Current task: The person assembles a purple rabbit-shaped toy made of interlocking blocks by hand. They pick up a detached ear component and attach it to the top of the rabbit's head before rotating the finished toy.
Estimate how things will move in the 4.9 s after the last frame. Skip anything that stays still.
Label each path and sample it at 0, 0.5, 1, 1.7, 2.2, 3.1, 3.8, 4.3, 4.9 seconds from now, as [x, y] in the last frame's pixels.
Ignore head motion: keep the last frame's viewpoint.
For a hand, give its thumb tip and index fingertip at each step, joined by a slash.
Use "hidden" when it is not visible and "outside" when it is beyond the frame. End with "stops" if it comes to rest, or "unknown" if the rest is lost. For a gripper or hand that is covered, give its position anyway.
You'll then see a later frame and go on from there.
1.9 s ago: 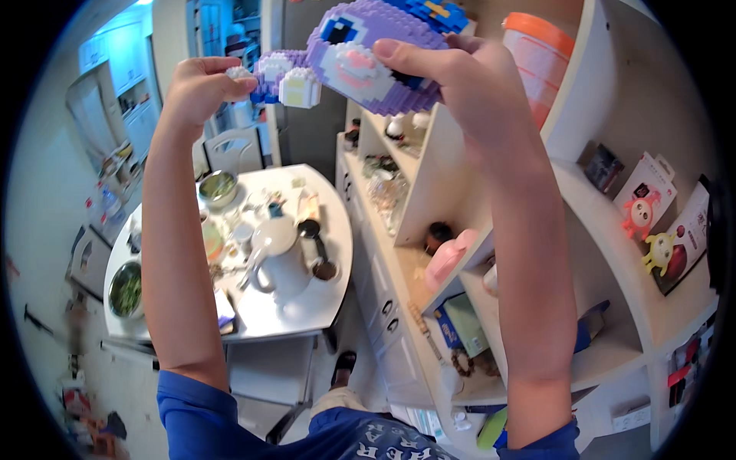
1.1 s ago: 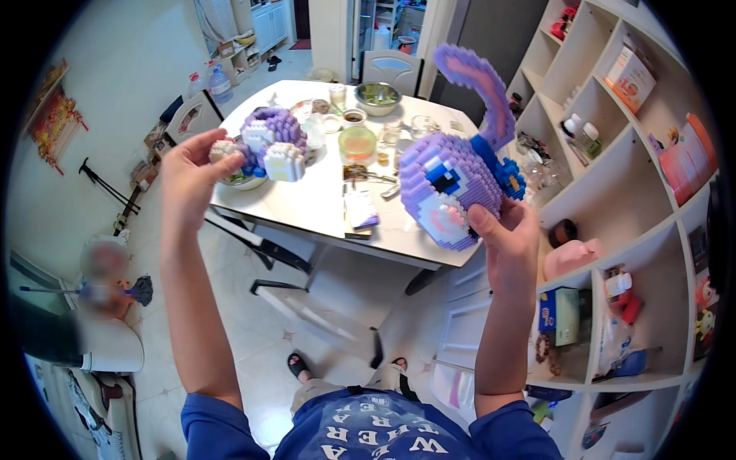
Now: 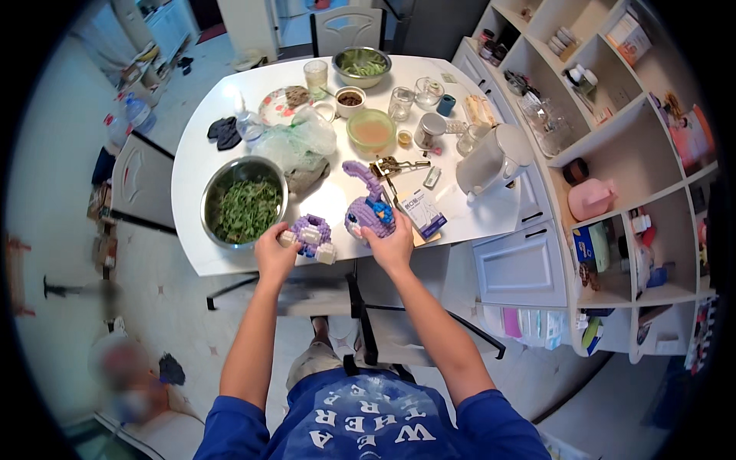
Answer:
purple and white block rabbit body: [311, 236] [319, 222] stops
stepped purple block ear piece: hidden hidden hidden hidden hidden hidden hidden [654, 103] [653, 66]
left hand: [298, 247]/[286, 227] [311, 239]/[302, 220] [311, 245]/[304, 229] [448, 290]/[444, 264] [542, 304]/[541, 288] [629, 183]/[630, 173] [657, 103]/[658, 98] [650, 100]/[652, 100] [653, 71]/[651, 72]
right hand: [366, 231]/[393, 209] [361, 228]/[387, 212] [353, 227]/[380, 207] [463, 301]/[478, 283] [562, 317]/[567, 306] [649, 210]/[654, 203] [671, 101]/[672, 94] [664, 117]/[662, 114] [668, 99]/[667, 102]

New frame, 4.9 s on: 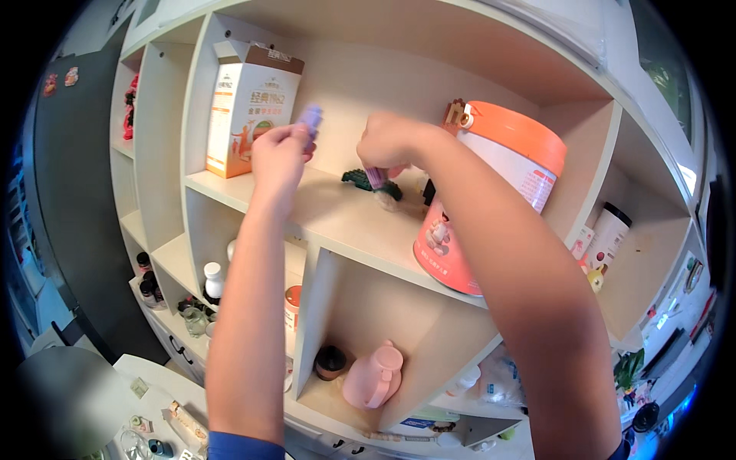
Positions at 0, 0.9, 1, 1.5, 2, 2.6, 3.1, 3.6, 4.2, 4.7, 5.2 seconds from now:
stepped purple block ear piece: [311, 121] outside outside hidden hidden hidden hidden hidden hidden hidden hidden
straight purple ear piece with pink stripe: [376, 175] [428, 435] outside hidden hidden hidden hidden hidden hidden hidden hidden
left hand: [313, 133]/[314, 137] outside outside unknown
right hand: [373, 158]/[374, 162] [447, 413]/[386, 433] [449, 453]/outside unknown

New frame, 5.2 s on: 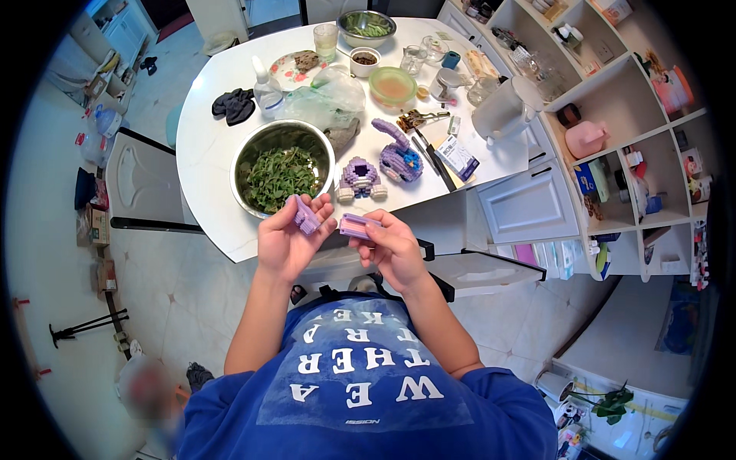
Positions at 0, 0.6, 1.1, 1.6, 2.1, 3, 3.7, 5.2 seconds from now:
stepped purple block ear piece: [305, 215] [293, 211] [289, 215] [290, 218] [291, 233] [292, 246] [298, 251] [311, 245]
straight purple ear piece with pink stripe: [360, 227] [350, 234] [333, 252] [328, 253] [327, 260] [331, 270] [336, 274] [345, 264]
left hand: [292, 196]/[310, 196] [272, 190]/[295, 187] [266, 195]/[284, 187] [268, 201]/[284, 193] [266, 212]/[282, 206] [268, 217]/[283, 226] [277, 221]/[291, 233] [294, 217]/[307, 230]
right hand: [370, 223]/[361, 223] [352, 240]/[340, 231] [333, 264]/[323, 246] [331, 262]/[317, 246] [329, 270]/[316, 251] [326, 278]/[319, 265] [331, 279]/[321, 269] [342, 262]/[336, 260]

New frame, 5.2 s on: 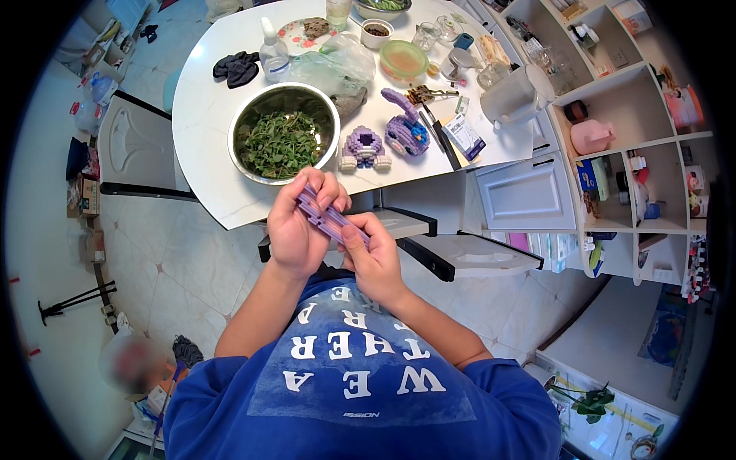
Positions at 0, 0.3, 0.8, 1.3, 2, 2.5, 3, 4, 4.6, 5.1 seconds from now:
stepped purple block ear piece: [316, 208] [320, 208] [308, 207] [332, 222] [348, 224] [353, 241] [356, 256] [346, 244] [446, 205] [454, 169]
straight purple ear piece with pink stripe: [348, 232] [350, 233] [348, 228] [368, 203] [381, 190] [374, 196] [364, 196] [364, 203] [478, 188] [475, 158]
left hand: [300, 176]/[313, 191] [306, 175]/[316, 192] [293, 179]/[304, 188] [304, 210]/[334, 212] [317, 233]/[351, 223] [351, 268]/[350, 235] [361, 274]/[351, 253] [343, 263]/[344, 241] [371, 235]/[366, 225] [402, 204]/[393, 198]
right hand: [347, 229]/[339, 227] [351, 228]/[341, 230] [341, 227]/[339, 224] [352, 215]/[357, 194] [388, 177]/[365, 181] [384, 181]/[357, 192] [372, 193]/[346, 219] [342, 232]/[346, 223] [449, 196]/[447, 192] [462, 160]/[455, 161]

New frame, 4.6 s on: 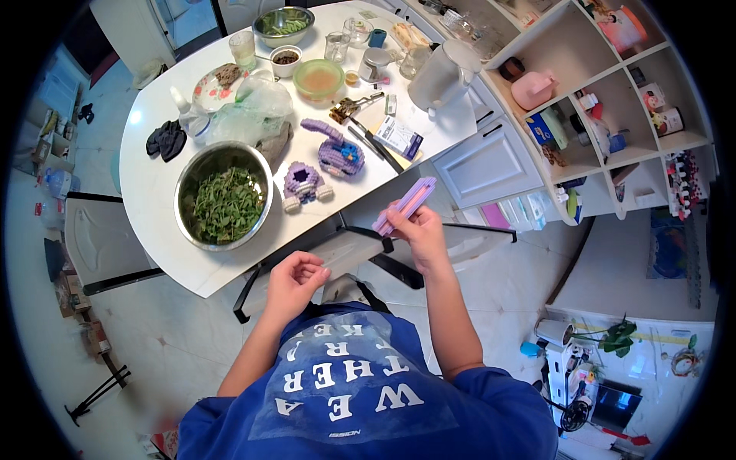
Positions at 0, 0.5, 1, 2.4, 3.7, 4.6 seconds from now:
purple block rabbit head with blue flower: [340, 158] [340, 158] [340, 158] [338, 155] [351, 181] [256, 262]
stepped purple block ear piece: [390, 222] [392, 178] [394, 181] [379, 166] [396, 161] [314, 245]
straight purple ear piece with pink stripe: [417, 194] [412, 159] [388, 161] [380, 140] [413, 139] [394, 227]
left hand: [327, 273]/[321, 264] [352, 229]/[343, 224] [310, 207]/[288, 171] [328, 179]/[318, 142] [356, 209]/[335, 173] [286, 293]/[236, 229]
right hand: [390, 213]/[388, 207] [398, 167]/[392, 169] [382, 184]/[388, 181] [375, 159]/[376, 157] [403, 151]/[394, 147] [329, 257]/[341, 216]

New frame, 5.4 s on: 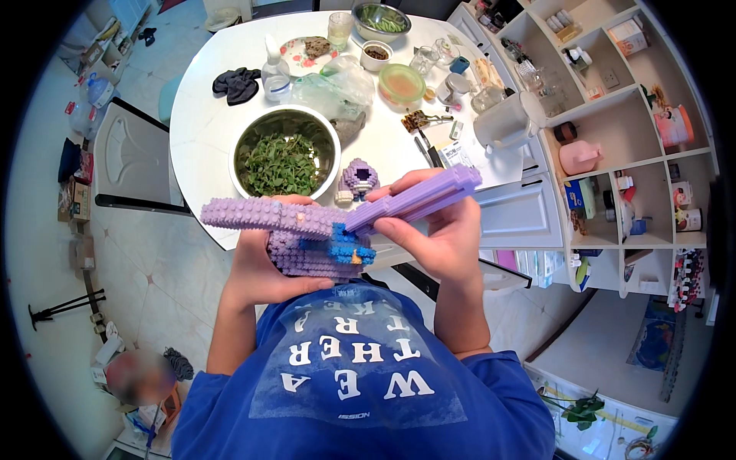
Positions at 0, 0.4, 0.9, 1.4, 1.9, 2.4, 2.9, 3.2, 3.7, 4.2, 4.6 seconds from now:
purple block rabbit head with blue flower: [319, 244] [315, 248] [322, 253] [322, 249] [318, 244] [315, 239] [313, 236] [307, 230] [306, 223] [329, 245] [340, 277]
stepped purple block ear piece: [374, 214] [375, 212] [379, 216] [381, 224] [376, 243] [360, 244] [353, 235] [347, 224] [349, 205] [349, 195] [355, 212]
straight purple ear piece with pink stripe: [439, 190] [440, 180] [455, 187] [458, 202] [447, 237] [420, 260] [409, 243] [403, 225] [402, 196] [356, 135] [356, 140]
left hand: [332, 285]/[312, 209] [331, 287]/[308, 213] [332, 301]/[310, 211] [334, 297]/[310, 206] [338, 292]/[309, 203] [336, 287]/[303, 199] [332, 279]/[301, 197] [325, 272]/[296, 192] [326, 263]/[300, 183] [317, 263]/[317, 197] [315, 286]/[344, 229]
right hand: [381, 226]/[394, 187] [382, 221]/[391, 182] [388, 226]/[399, 191] [389, 238]/[403, 202] [378, 257]/[386, 233] [366, 262]/[374, 235] [374, 246]/[366, 218] [361, 237]/[360, 209] [357, 218]/[359, 191] [369, 201]/[353, 161] [371, 232]/[350, 190]

